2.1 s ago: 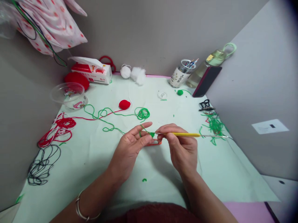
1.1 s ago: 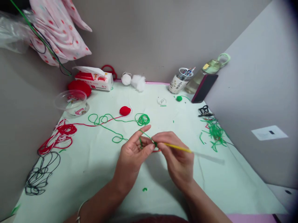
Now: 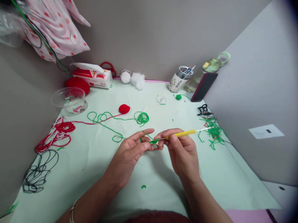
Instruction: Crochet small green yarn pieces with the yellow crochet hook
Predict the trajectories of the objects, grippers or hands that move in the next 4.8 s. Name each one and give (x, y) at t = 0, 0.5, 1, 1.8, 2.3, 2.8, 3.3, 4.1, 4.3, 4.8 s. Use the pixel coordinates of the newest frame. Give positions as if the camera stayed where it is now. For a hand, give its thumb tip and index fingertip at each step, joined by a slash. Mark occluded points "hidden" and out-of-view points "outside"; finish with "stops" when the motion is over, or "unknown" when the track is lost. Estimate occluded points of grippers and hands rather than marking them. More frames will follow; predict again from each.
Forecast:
yellow crochet hook: (183, 134) (182, 151) (183, 143) (179, 140) (187, 136) (184, 137) (185, 136) (186, 136) (186, 138) (194, 147)
left hand: (153, 140)/(155, 130) (150, 140)/(149, 127) (152, 141)/(154, 130) (156, 141)/(157, 132) (151, 138)/(152, 127) (154, 140)/(153, 128) stops
right hand: (171, 134)/(163, 136) (163, 146)/(154, 143) (166, 140)/(159, 140) (167, 137)/(160, 137) (168, 137)/(161, 137) (170, 136)/(164, 136) (171, 137)/(163, 139) (171, 137)/(163, 139) (171, 139)/(161, 140) (170, 143)/(162, 141)

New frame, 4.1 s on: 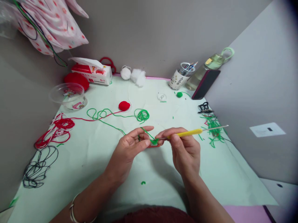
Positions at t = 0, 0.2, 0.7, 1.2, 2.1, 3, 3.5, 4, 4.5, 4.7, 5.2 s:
yellow crochet hook: (187, 133) (187, 135) (195, 144) (185, 138) (181, 137) (184, 131) (175, 172) (181, 139) (182, 151) (184, 137) (190, 137)
small green crocheted yarn piece: (155, 142) (154, 142) (153, 138) (153, 138) (155, 140) (156, 139) (150, 138) (154, 139) (153, 138) (155, 139) (149, 136)
left hand: (151, 138)/(153, 128) (152, 138)/(153, 128) (151, 136)/(153, 126) (153, 135)/(157, 131) (155, 138)/(148, 120) (152, 135)/(148, 122) (150, 135)/(146, 122) (154, 139)/(153, 126) (153, 135)/(154, 127) (154, 136)/(153, 126) (152, 135)/(155, 128)
right hand: (172, 134)/(163, 136) (171, 136)/(162, 137) (171, 140)/(162, 138) (168, 135)/(160, 136) (165, 136)/(159, 135) (173, 131)/(164, 133) (157, 148)/(147, 144) (167, 137)/(159, 137) (163, 142)/(157, 137) (168, 135)/(161, 135) (170, 135)/(163, 133)

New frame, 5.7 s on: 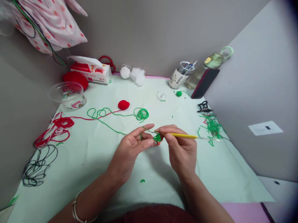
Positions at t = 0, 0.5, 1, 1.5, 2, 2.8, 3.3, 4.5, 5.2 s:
yellow crochet hook: (182, 136) (185, 130) (183, 158) (189, 139) (168, 162) (184, 133) (182, 133) (182, 134) (175, 146)
small green crocheted yarn piece: (157, 138) (156, 140) (152, 142) (151, 137) (150, 135) (151, 137) (152, 138) (152, 139) (154, 141)
left hand: (156, 138)/(155, 125) (152, 136)/(154, 127) (151, 136)/(150, 128) (150, 135)/(152, 125) (153, 135)/(153, 125) (151, 135)/(152, 122) (153, 137)/(154, 125) (153, 136)/(151, 124) (153, 137)/(146, 119)
right hand: (166, 134)/(161, 132) (174, 132)/(165, 133) (162, 148)/(153, 144) (170, 138)/(162, 135) (155, 143)/(148, 139) (170, 132)/(162, 132) (167, 134)/(160, 133) (166, 134)/(160, 134) (158, 138)/(153, 135)

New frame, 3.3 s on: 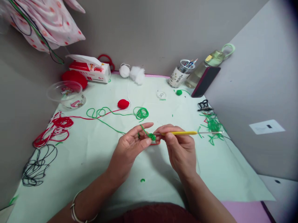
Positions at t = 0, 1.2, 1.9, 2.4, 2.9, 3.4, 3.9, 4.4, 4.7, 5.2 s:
yellow crochet hook: (182, 133) (182, 134) (175, 145) (183, 131) (187, 131) (187, 145) (181, 143) (153, 169) (164, 174) (186, 166)
small green crocheted yarn piece: (152, 137) (152, 138) (154, 140) (156, 139) (154, 140) (151, 139) (149, 138) (140, 136) (144, 141) (147, 147)
left hand: (153, 137)/(154, 124) (153, 136)/(151, 123) (153, 137)/(146, 118) (153, 136)/(151, 123) (151, 135)/(151, 124) (148, 134)/(147, 125) (147, 133)/(145, 124) (144, 135)/(139, 122) (145, 139)/(141, 124) (147, 146)/(147, 130)
right hand: (167, 133)/(160, 133) (166, 133)/(160, 133) (158, 138)/(152, 135) (170, 131)/(163, 131) (174, 133)/(165, 132) (167, 140)/(159, 136) (163, 138)/(155, 136) (147, 148)/(136, 146) (151, 151)/(142, 147) (162, 154)/(155, 156)

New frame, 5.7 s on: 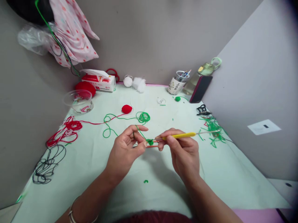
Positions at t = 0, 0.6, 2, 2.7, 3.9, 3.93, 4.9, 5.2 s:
yellow crochet hook: (182, 136) (181, 135) (179, 136) (185, 142) (176, 139) (176, 138) (178, 138) (175, 155)
left hand: (148, 141)/(147, 131) (151, 137)/(147, 126) (152, 139)/(152, 130) (149, 135)/(147, 125) (155, 142)/(153, 127) (155, 143)/(153, 126) (152, 139)/(148, 124) (155, 142)/(153, 128)
right hand: (167, 136)/(162, 137) (167, 134)/(162, 135) (164, 136)/(157, 136) (168, 139)/(163, 136) (161, 136)/(155, 136) (160, 136)/(154, 136) (162, 136)/(156, 136) (159, 141)/(152, 137)

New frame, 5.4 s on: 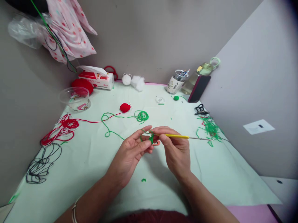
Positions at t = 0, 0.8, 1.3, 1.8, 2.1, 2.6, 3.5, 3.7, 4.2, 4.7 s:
yellow crochet hook: (176, 136) (189, 132) (184, 135) (178, 157) (165, 159) (176, 147) (182, 129) (182, 129) (185, 130) (185, 131)
left hand: (153, 139)/(154, 128) (148, 135)/(150, 134) (148, 135)/(148, 136) (148, 135)/(147, 124) (152, 139)/(146, 123) (153, 139)/(149, 123) (151, 140)/(150, 125) (151, 140)/(149, 126) (150, 139)/(149, 126) (149, 137)/(149, 126)
right hand: (160, 134)/(155, 133) (174, 129)/(167, 130) (169, 134)/(161, 134) (158, 143)/(152, 139) (155, 143)/(146, 139) (159, 138)/(152, 137) (170, 131)/(161, 133) stops

